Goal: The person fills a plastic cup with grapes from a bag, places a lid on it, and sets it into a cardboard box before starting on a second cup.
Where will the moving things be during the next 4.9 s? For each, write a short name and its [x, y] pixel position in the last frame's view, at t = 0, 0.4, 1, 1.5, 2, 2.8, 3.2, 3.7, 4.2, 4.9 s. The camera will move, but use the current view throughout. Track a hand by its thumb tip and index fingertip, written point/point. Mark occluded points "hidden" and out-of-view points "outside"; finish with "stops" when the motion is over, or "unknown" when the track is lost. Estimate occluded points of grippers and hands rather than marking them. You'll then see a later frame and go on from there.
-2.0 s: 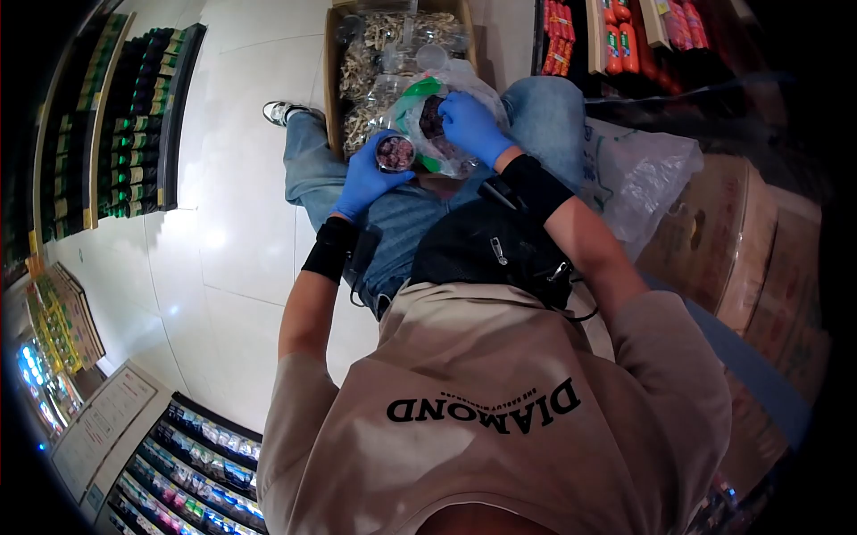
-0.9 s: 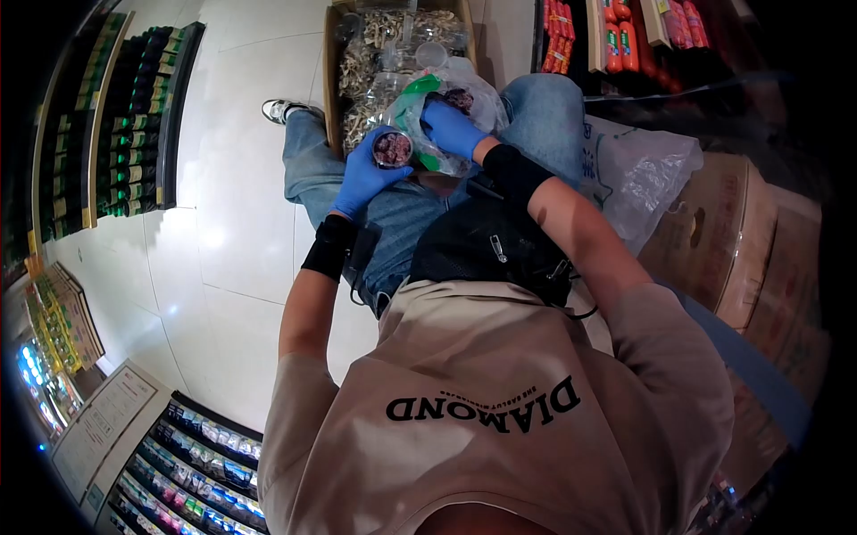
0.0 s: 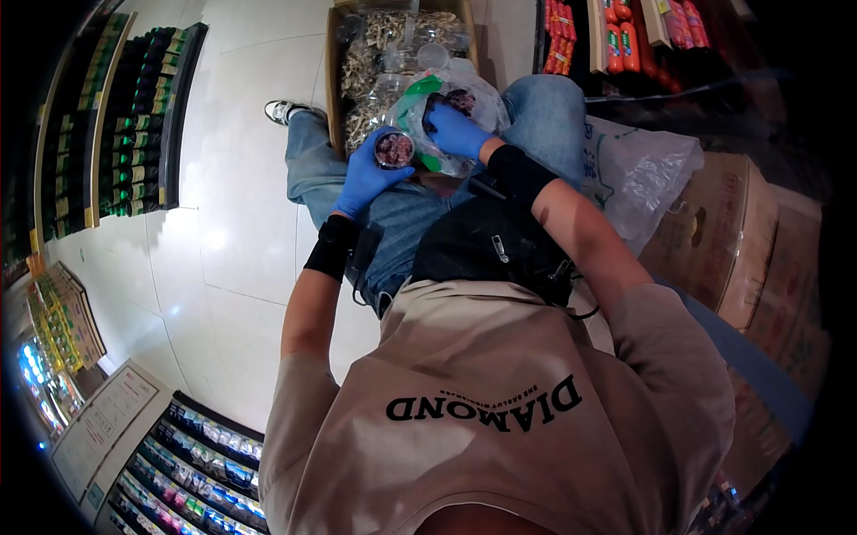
right hand: [428, 129]/[426, 120] [429, 119]/[429, 113] [416, 130]/[408, 128] [393, 146]/[385, 139] [400, 147]/[386, 133] [445, 121]/[437, 117] [440, 126]/[429, 115] [420, 126]/[420, 116] [406, 143]/[397, 132] [426, 114]/[414, 114]

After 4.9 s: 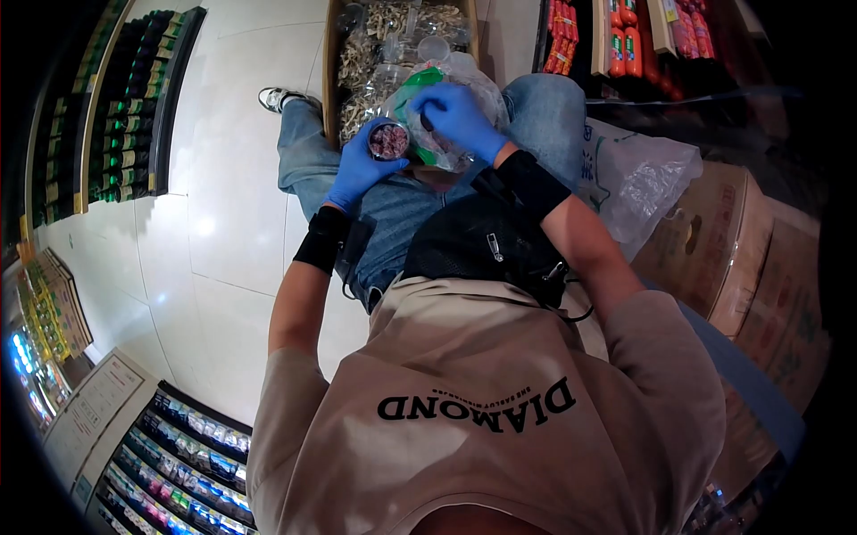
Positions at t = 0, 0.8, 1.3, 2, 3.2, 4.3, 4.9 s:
right hand: [425, 106]/[413, 106] [446, 115]/[446, 113] [445, 111]/[441, 103] [434, 97]/[435, 93] [390, 136]/[381, 130] [403, 127]/[384, 125] [403, 132]/[387, 132]

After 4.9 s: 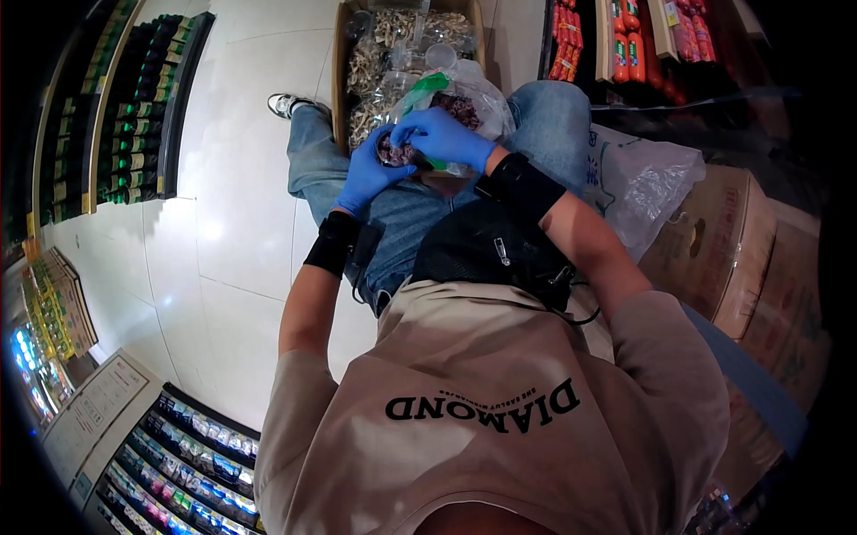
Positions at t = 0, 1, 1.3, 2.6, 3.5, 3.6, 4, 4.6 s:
right hand: [411, 138]/[396, 138] [444, 119]/[447, 112] [444, 118]/[446, 110] [392, 139]/[390, 134] [391, 134]/[384, 132] [393, 122]/[384, 122] [443, 34]/[453, 29] [424, 64]/[447, 33]

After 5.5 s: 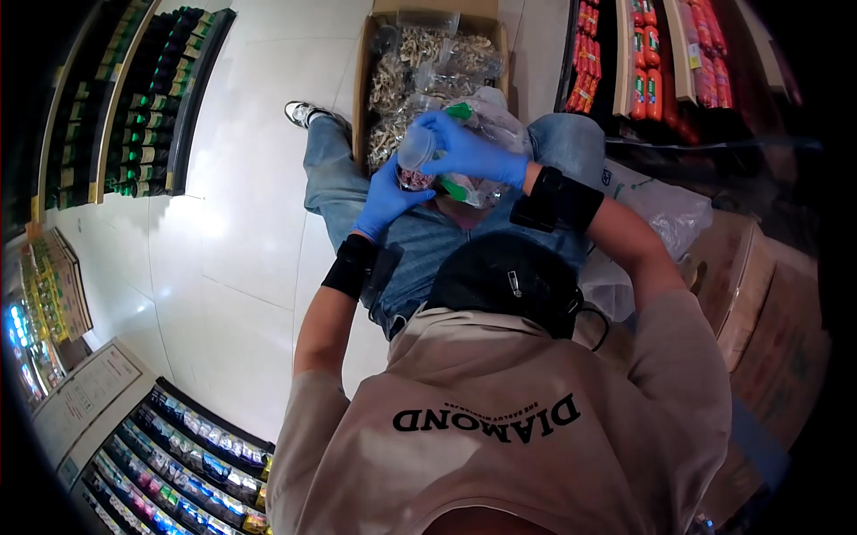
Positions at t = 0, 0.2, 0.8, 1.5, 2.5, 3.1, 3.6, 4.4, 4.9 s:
round clear plastic lid: [416, 147] [416, 165] [418, 170] [418, 174] [484, 72] [481, 84] hidden hidden hidden
right hand: [423, 167]/[414, 121] [420, 189]/[409, 141] [420, 191]/[409, 146] [426, 193]/[406, 154] [481, 62]/[481, 71] [485, 77]/[493, 69] [470, 145]/[470, 142] [455, 135]/[455, 129] [456, 130]/[456, 126]

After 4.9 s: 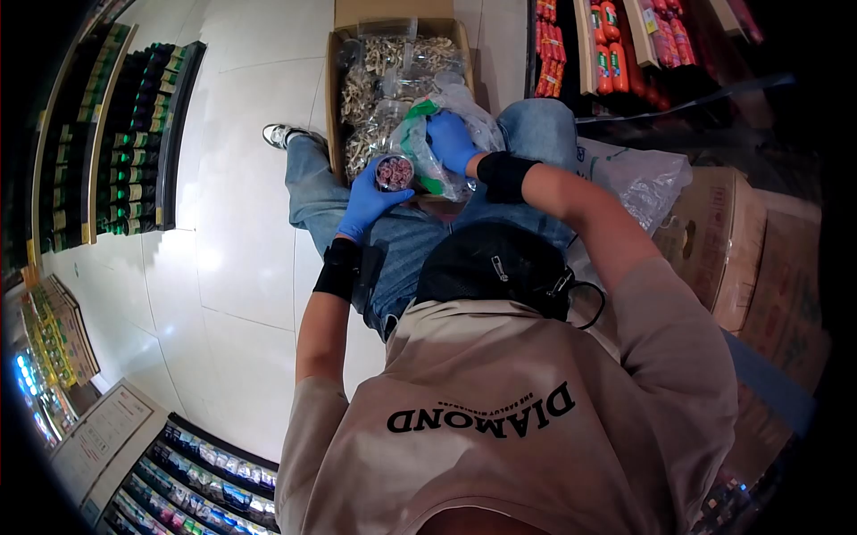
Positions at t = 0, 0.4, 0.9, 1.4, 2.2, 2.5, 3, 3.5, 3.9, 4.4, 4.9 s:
round clear plastic lid: hidden hidden hidden hidden hidden hidden hidden hidden [438, 74] [435, 70] [392, 152]
right hand: [426, 129]/[425, 126] [434, 142]/[442, 136] [397, 161]/[392, 153] [407, 163]/[388, 152] [418, 166]/[396, 168] [416, 166]/[398, 166] [400, 156]/[389, 154] [445, 70]/[450, 54] [429, 79]/[457, 62] [432, 79]/[437, 48] [396, 172]/[379, 127]

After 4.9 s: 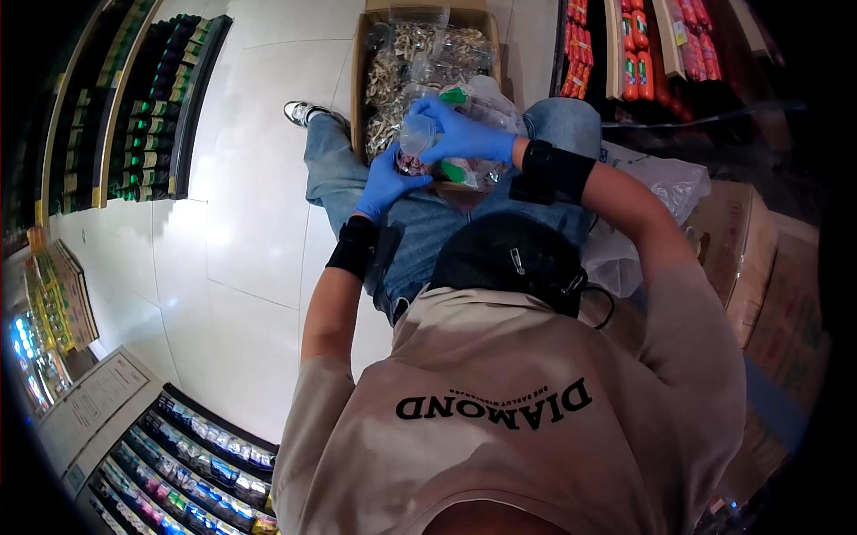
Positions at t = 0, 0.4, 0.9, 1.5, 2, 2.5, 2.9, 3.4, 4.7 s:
clear plastic cup of purple dried fruit: [412, 159] [412, 154] [414, 156] [418, 163] [419, 162] [420, 162] [421, 164] [420, 159] [705, 211]
round clear plastic lid: [418, 134] [414, 149] [415, 153] [418, 161] [419, 160] [419, 161] [420, 163] [421, 157] [722, 225]
left hand: [430, 175]/[419, 141] [427, 172]/[416, 139] [428, 172]/[415, 141] [430, 182]/[419, 148] [432, 181]/[422, 146] [432, 181]/[420, 147] [433, 180]/[420, 148] [434, 175]/[421, 147] [604, 200]/[619, 173]
right hand: [420, 154]/[406, 108] [417, 169]/[402, 126] [417, 174]/[404, 134] [428, 173]/[397, 147] [424, 177]/[414, 142] [418, 179]/[398, 140] [424, 181]/[403, 149] [421, 176]/[417, 146] [702, 223]/[736, 200]

